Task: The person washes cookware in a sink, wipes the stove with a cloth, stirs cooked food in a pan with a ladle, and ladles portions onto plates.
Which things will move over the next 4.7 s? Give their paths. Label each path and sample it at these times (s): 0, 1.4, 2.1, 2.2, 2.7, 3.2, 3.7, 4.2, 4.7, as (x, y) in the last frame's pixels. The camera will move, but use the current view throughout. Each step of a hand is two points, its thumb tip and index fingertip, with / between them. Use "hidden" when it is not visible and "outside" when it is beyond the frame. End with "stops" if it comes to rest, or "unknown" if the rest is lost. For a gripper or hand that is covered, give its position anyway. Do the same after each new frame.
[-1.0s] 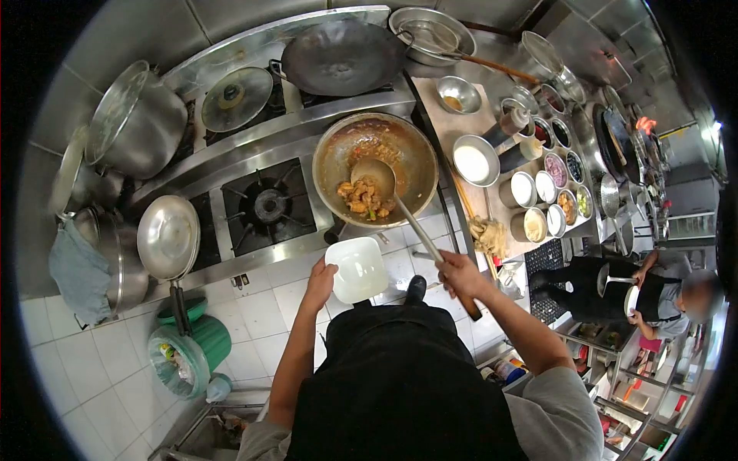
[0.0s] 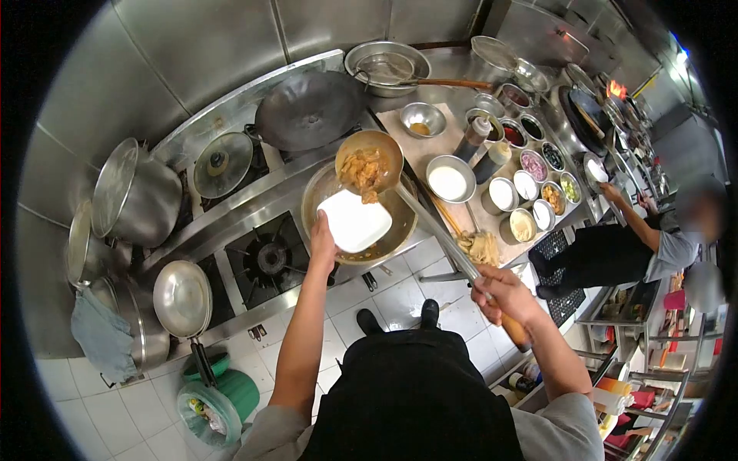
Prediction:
long metal ladle with wooden handle: (424, 219) (453, 282) (490, 251) (478, 251) (430, 225) (421, 252) (404, 258) (398, 269) (372, 275)
white square dish: (354, 220) (542, 225) (631, 286) (644, 290) (651, 305) (651, 305) hidden hidden hidden
left hand: (319, 212)/(331, 213) (518, 191)/(516, 195) (619, 256)/(614, 264) (629, 275)/(622, 280) (322, 254)/(322, 257) (328, 261)/(342, 276) (333, 262)/(343, 272) (358, 265)/(356, 271) (356, 267)/(354, 270)
right hand: (478, 284)/(463, 274) (453, 298)/(450, 306) (486, 298)/(478, 299) (483, 300)/(473, 292) (446, 256)/(446, 247) (460, 287)/(446, 262) (432, 302)/(432, 277) (412, 311)/(413, 306) (396, 312)/(392, 315)

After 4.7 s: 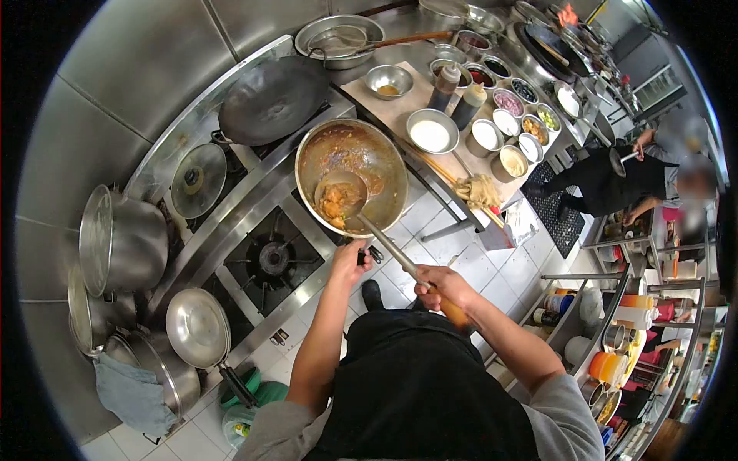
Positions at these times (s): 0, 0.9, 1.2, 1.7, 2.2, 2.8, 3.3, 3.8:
long metal ladle with wooden handle: (386, 242) (400, 241) (386, 240) (537, 210) (622, 206) (603, 211) (558, 214) (396, 235)
metal frying pan with brown sauce: (352, 177) (348, 178) (351, 180) (350, 194) (359, 193) (367, 190) (350, 191) (351, 192)
left hand: (364, 240)/(363, 243) (366, 234)/(365, 239) (362, 240)/(361, 245) (348, 256)/(348, 261) (356, 255)/(359, 259) (363, 251)/(369, 254) (364, 253)/(361, 257) (352, 265)/(348, 268)
right hand: (421, 272)/(417, 277) (436, 276)/(428, 272) (426, 267)/(407, 266) (567, 254)/(546, 246) (627, 241)/(622, 240) (595, 258)/(602, 243) (581, 279)/(571, 264) (433, 281)/(429, 257)

